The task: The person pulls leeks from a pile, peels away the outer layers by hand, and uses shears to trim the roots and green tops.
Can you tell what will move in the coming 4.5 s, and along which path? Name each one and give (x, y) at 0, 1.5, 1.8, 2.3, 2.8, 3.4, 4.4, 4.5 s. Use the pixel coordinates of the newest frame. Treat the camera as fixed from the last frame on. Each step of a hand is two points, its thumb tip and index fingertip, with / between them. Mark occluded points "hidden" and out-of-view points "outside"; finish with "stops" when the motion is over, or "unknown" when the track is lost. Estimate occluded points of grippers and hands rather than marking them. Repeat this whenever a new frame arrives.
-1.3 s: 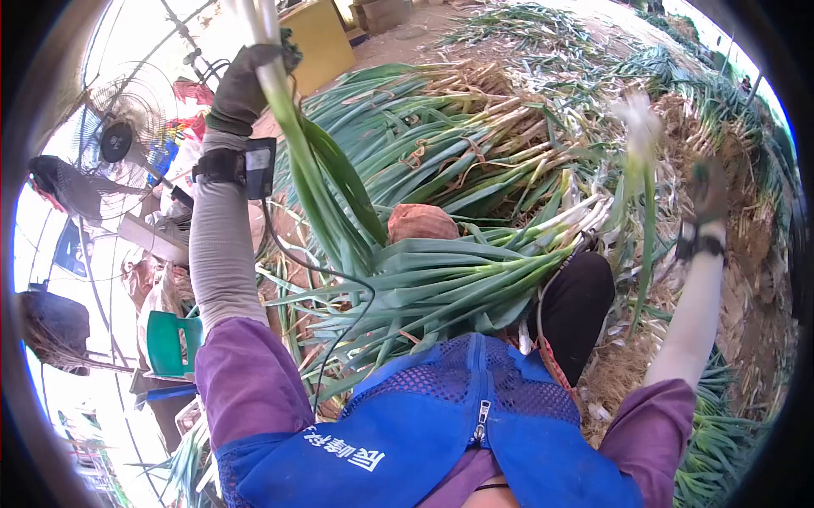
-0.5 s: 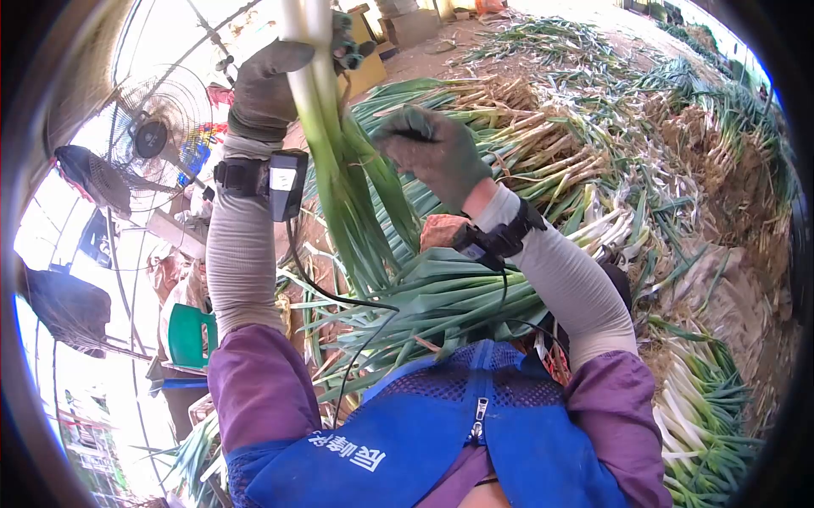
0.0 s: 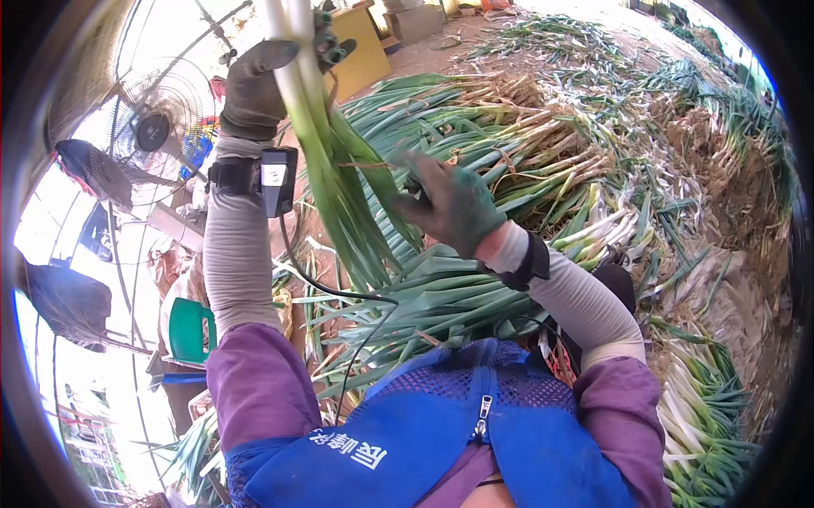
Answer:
bunch of leeks: (312, 124) (364, 87) (622, 239) (597, 310) hidden (696, 467) (701, 449) (701, 446)
left hand: (277, 49)/(307, 30) (353, 35)/(373, 25) (566, 239)/(587, 192) (529, 289)/(558, 268) (710, 307)/(745, 284) (556, 284)/(563, 269) (568, 273)/(573, 258) (581, 288)/(578, 264)
right hand: (397, 198)/(405, 173) (450, 255)/(429, 218) (585, 215)/(588, 184) (579, 321)/(581, 301) (745, 405)/(756, 403) (685, 453)/(674, 472) (687, 427)/(678, 441) (689, 427)/(680, 442)

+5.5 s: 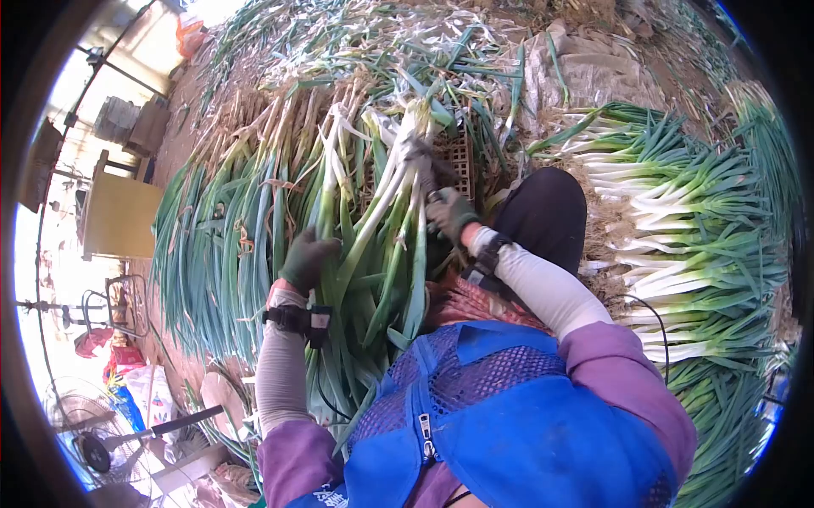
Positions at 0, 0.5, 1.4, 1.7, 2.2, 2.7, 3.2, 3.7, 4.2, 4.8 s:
bunch of leeks: (362, 232) (393, 208) (396, 218) (391, 220) (390, 206) (340, 213) (312, 232) (336, 251) (335, 267) (332, 272)
dark metal shears: (429, 171) (469, 177) stops
handful of leek peelings: hidden hidden hidden hidden hidden hidden hidden hidden (382, 128) (479, 52)
left hand: (337, 240)/(338, 229) (397, 232)/(383, 206) (357, 217)/(350, 215) (243, 214)/(227, 207) (392, 199)/(388, 207) (351, 181)/(354, 194) (334, 200)/(341, 191) (365, 240)/(362, 209) (359, 246)/(343, 227) (359, 266)/(352, 248)
right hand: (425, 206)/(431, 201) (413, 204)/(409, 200) (439, 166)/(429, 157) (431, 172)/(418, 160) (412, 208)/(401, 203) (396, 175)/(385, 171) (312, 298)/(312, 289) (372, 134)/(360, 109) (380, 145)/(368, 140) (471, 45)/(467, 39)

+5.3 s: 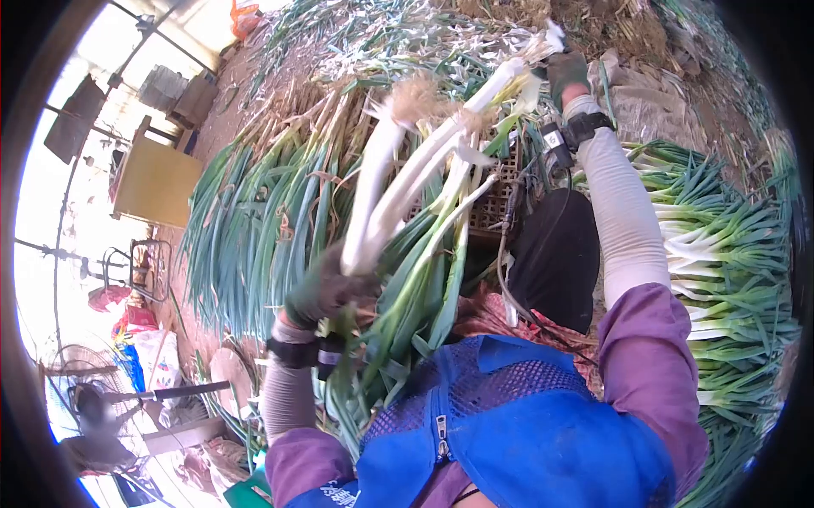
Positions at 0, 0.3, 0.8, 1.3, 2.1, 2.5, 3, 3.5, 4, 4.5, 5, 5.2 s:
bunch of leeks: (350, 282) (190, 300) (157, 315) (121, 338) (334, 298) (344, 285) (352, 284) (335, 279) (320, 256) (247, 275) (283, 264) (279, 258)
handful of leek peelings: (528, 70) (576, 101) (458, 4) hidden hidden hidden hidden hidden hidden hidden hidden hidden
left hand: (375, 289)/(378, 267) (188, 282)/(189, 264) (144, 290)/(144, 265) (104, 297)/(101, 287) (352, 257)/(364, 243) (355, 264)/(361, 249) (347, 262)/(358, 247) (298, 238)/(320, 236) (356, 212)/(331, 153) (257, 241)/(253, 228) (290, 224)/(309, 202) (279, 206)/(296, 200)
right hand: (547, 67)/(545, 63) (572, 113)/(566, 110) (330, 155)/(299, 101) (400, 255)/(401, 252) (359, 347)/(339, 348) (419, 162)/(395, 159) (416, 152)/(405, 121) (428, 106)/(418, 95) (309, 127)/(308, 114) (427, 233)/(424, 228) (315, 40)/(264, 34) (307, 69)/(257, 39)

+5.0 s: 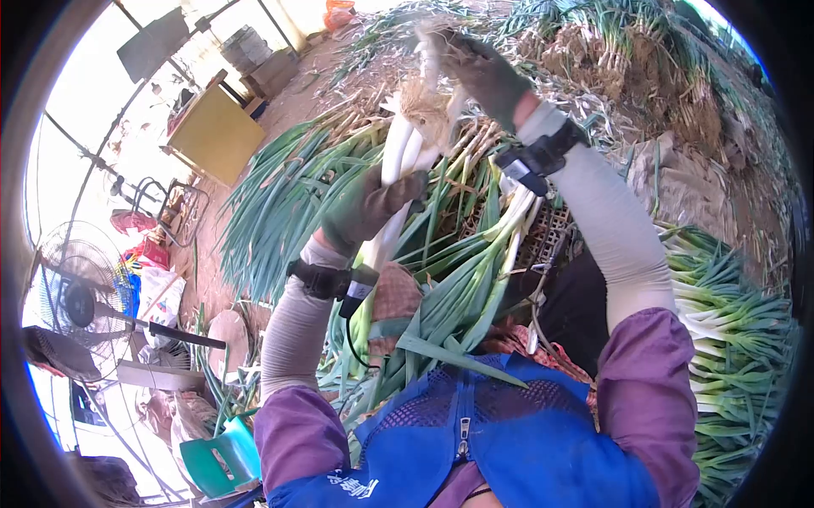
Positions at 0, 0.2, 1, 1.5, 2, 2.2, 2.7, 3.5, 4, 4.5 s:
bunch of leeks: (384, 222) (380, 217) (390, 231) (390, 230) (386, 235) (385, 234) (396, 250) hidden (717, 362) (723, 330)
bunch of leeks: (505, 231) (505, 231) (505, 231) (505, 231) (505, 231) (505, 231) (505, 231) (505, 231) (505, 231) (568, 234)
left hand: (412, 188)/(420, 181) (403, 172)/(408, 176) (431, 207)/(429, 188) (428, 192)/(431, 182) (422, 194)/(424, 180) (416, 190)/(423, 186) (420, 260)/(418, 214) (464, 176)/(457, 150) (487, 271)/(483, 265) (495, 250)/(495, 247)
right hand: (461, 57)/(427, 35) (458, 78)/(439, 38) (461, 73)/(449, 66) (466, 211)/(444, 202) (470, 153)/(463, 135) (469, 128)/(449, 100) (462, 108)/(452, 104) unknown

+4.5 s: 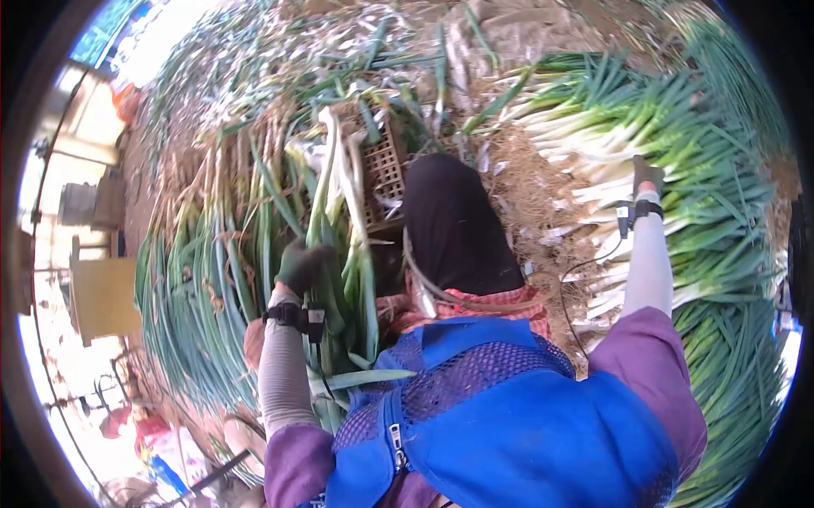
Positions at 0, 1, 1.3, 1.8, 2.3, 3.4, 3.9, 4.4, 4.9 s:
bunch of leeks: (324, 229) (286, 252) (299, 270) (314, 264) (250, 263) (286, 357) (293, 354) (285, 380) (258, 394)
handful of leek peelings: hidden hidden hidden hidden (267, 188) (347, 86) (281, 149) (299, 192) (295, 93)
left hand: (326, 247)/(327, 241) (291, 288)/(293, 267) (303, 289)/(305, 283) (313, 267)/(319, 267) (245, 280)/(250, 255) (299, 352)/(291, 322) (302, 345)/(294, 313) (294, 390)/(294, 353) (259, 412)/(276, 362)
right hand: (634, 154)/(649, 170) (286, 243)/(297, 237) (375, 116)/(364, 124) (338, 247)/(339, 250) (259, 301)/(261, 298) (327, 50)/(335, 42) (272, 121)/(253, 116) (264, 166)/(256, 145) (274, 106)/(260, 92)

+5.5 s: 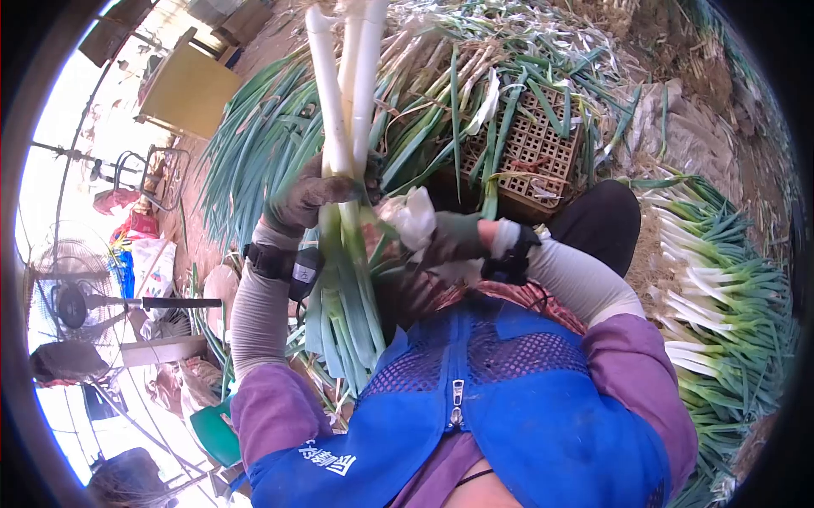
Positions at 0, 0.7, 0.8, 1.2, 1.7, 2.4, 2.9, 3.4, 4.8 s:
bunch of leeks: (341, 197) (185, 175) (119, 182) hidden (74, 234) outside hidden (718, 376) (739, 389)
handful of leek peelings: (410, 218) (328, 256) (346, 244) (362, 176) outside hidden hidden hidden hidden
left hand: (348, 185)/(366, 155) (151, 147)/(199, 71) (62, 185)/(102, 106) unknown
right hand: (418, 267)/(400, 244) (364, 250)/(346, 239) (362, 245)/(346, 235) (367, 188)/(359, 169) unknown

